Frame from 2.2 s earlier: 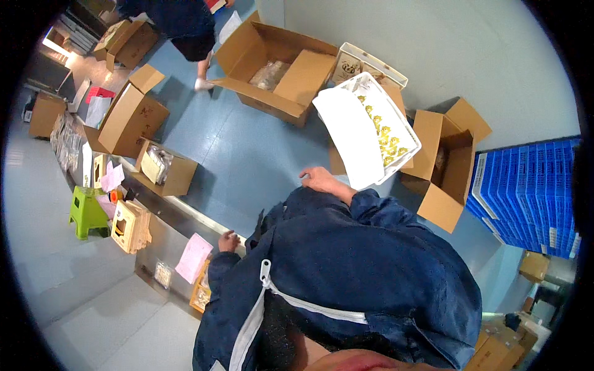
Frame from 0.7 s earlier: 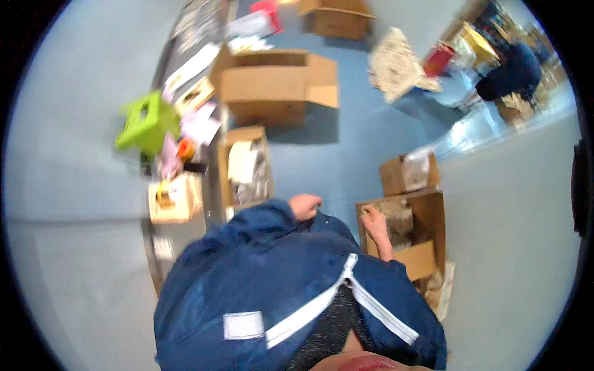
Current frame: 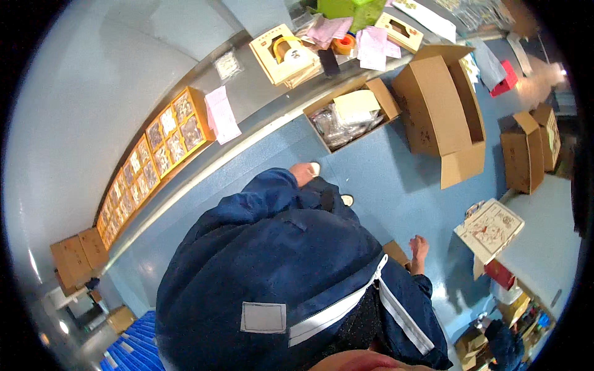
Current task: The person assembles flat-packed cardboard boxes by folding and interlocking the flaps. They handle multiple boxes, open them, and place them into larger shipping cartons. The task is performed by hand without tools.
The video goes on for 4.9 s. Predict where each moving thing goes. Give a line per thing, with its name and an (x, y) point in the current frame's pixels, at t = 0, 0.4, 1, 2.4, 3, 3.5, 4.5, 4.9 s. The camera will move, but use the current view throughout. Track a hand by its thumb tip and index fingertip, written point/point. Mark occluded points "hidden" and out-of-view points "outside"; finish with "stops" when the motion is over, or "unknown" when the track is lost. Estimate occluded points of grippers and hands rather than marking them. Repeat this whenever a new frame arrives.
unfolded brown and white brochures: hidden hidden hidden (313, 37) (309, 40) (305, 25) outside (249, 47)
left hand: (312, 177)/(314, 174) (270, 177)/(268, 181) (259, 148)/(261, 150) (249, 146)/(250, 147) (245, 147)/(246, 148) (247, 139)/(248, 139) outside (216, 32)/(226, 32)
right hand: (411, 240)/(409, 238) (365, 218)/(364, 217) (332, 202)/(333, 201) (311, 39)/(314, 39) (303, 43)/(303, 48) (303, 20)/(307, 24) outside (328, 8)/(329, 9)

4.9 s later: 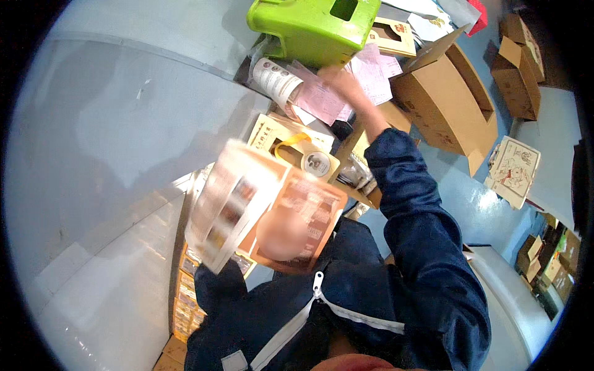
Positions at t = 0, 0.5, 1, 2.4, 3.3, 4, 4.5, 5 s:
unfolded brown and white brochures: (265, 209) (235, 227) (277, 219) (461, 250) (443, 279) (446, 270) (447, 277) (452, 255)
white printed leaflet: (277, 82) (273, 79) (385, 74) hidden hidden hidden hidden hidden
left hand: (208, 217)/(215, 198) (214, 242)/(220, 230) (233, 233)/(242, 218) (440, 236)/(449, 222) (449, 250)/(447, 227) (444, 240)/(448, 232) (462, 254)/(462, 242) (432, 257)/(433, 246)
right hand: (319, 75)/(315, 70) (285, 84)/(280, 82) (432, 93)/(433, 74) (439, 257)/(454, 244) (476, 294)/(479, 284) (468, 289)/(463, 272) (484, 276)/(479, 266) (492, 253)/(484, 244)

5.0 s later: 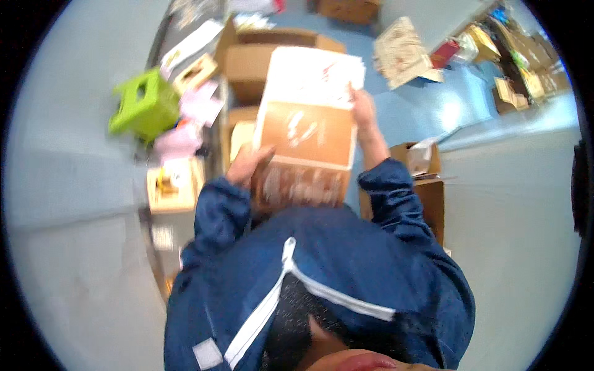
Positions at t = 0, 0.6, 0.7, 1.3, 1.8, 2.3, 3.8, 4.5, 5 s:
unfolded brown and white brochures: (308, 130) (288, 147) (272, 152) (278, 121) (266, 132) (271, 130) (285, 154) (294, 160) (298, 156)
left hand: (274, 147)/(277, 143) (233, 137)/(242, 124) (219, 125)/(232, 115) (230, 118)/(240, 115) (215, 135)/(236, 119) (217, 135)/(239, 122) unknown
right hand: (349, 85)/(338, 92) (325, 114)/(317, 105) (313, 113)/(305, 112) (322, 90)/(310, 92) (313, 101)/(295, 109) (311, 105)/(289, 115) (321, 135)/(304, 138) (343, 137)/(321, 141) (335, 147)/(318, 148)

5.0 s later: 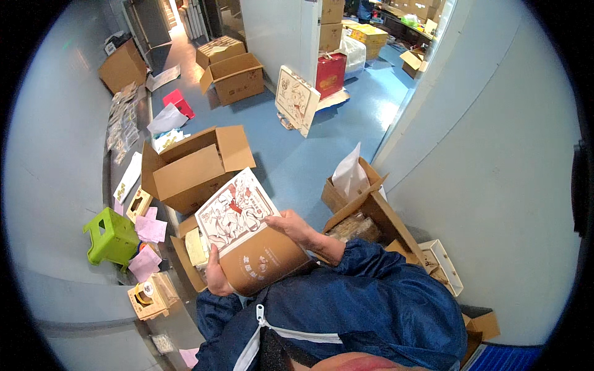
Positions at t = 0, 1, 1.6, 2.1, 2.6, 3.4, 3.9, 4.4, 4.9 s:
unfolded brown and white brochures: (249, 234) (254, 238) (252, 237) (241, 253) (229, 271) (254, 255) (329, 170) (345, 158) (337, 131)
folded illustrated brochures: hidden hidden hidden hidden hidden (349, 77) (349, 77) (275, 164) (281, 184)
left hand: (214, 244)/(235, 232) (211, 245)/(231, 232) (229, 254)/(238, 246) (247, 268)/(249, 261) (237, 264)/(240, 256) (238, 273)/(237, 266) (254, 200)/(251, 197) (255, 166)/(252, 166) (257, 207)/(254, 203)
right hand: (266, 218)/(258, 223) (269, 225)/(263, 231) (280, 206)/(274, 208) (280, 196)/(270, 198) (263, 220)/(259, 227) (246, 211)/(239, 219) (353, 156)/(347, 154) (372, 152)/(365, 151) (359, 135)/(354, 134)

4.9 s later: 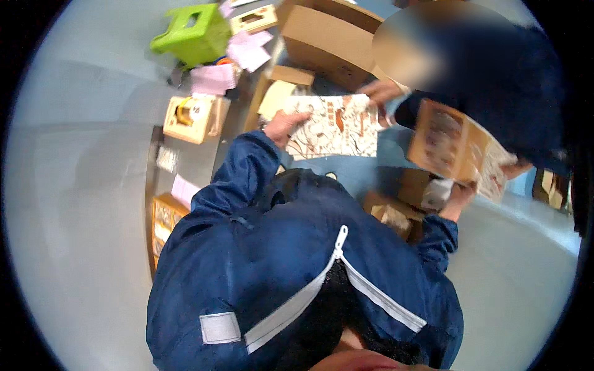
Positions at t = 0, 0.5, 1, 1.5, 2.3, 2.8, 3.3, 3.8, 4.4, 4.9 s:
unfolded brown and white brochures: (459, 150) (475, 195) hidden hidden hidden hidden hidden hidden hidden hidden
folded illustrated brochures: (331, 126) (286, 136) (212, 152) (246, 170) (295, 227) (293, 207) (251, 181) (191, 172) (193, 170) hidden
left hand: (307, 115)/(312, 110) (256, 143)/(255, 133) (206, 151)/(231, 144) (238, 165)/(256, 158) (302, 222)/(295, 197) (293, 207)/(293, 178) (251, 187)/(254, 176) (192, 187)/(197, 185) (230, 184)/(231, 184) (296, 191)/(297, 187)
right hand: (470, 179)/(468, 171) (360, 151)/(350, 146) (272, 122)/(261, 115) (284, 132)/(264, 140) (321, 166)/(295, 178) (320, 165)/(299, 155) (307, 172)/(312, 159) (293, 207)/(297, 196) (311, 262)/(311, 265) (347, 254)/(345, 256)

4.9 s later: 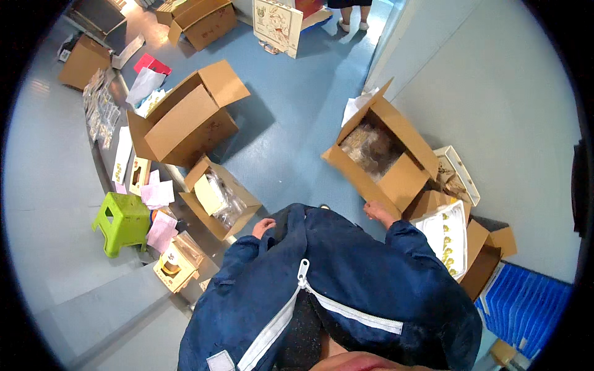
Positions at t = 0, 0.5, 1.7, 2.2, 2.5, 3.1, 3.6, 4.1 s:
flat-packed cream gift boxes: (277, 25) (277, 25) (277, 25) (277, 25) (277, 25) (279, 24) (275, 26) (266, 40)
left hand: (271, 223)/(270, 220) (243, 198)/(243, 199) (256, 134)/(256, 142) (261, 130)/(262, 137) (259, 131)/(261, 137) (269, 153)/(272, 156) (268, 155)/(268, 160) (225, 136)/(227, 138)
right hand: (364, 208)/(366, 211) (337, 164)/(340, 168) (301, 27)/(300, 26) (305, 26)/(307, 28) (313, 49)/(314, 49) (299, 21)/(305, 15) (287, 27)/(292, 26) (289, 49)/(291, 49)

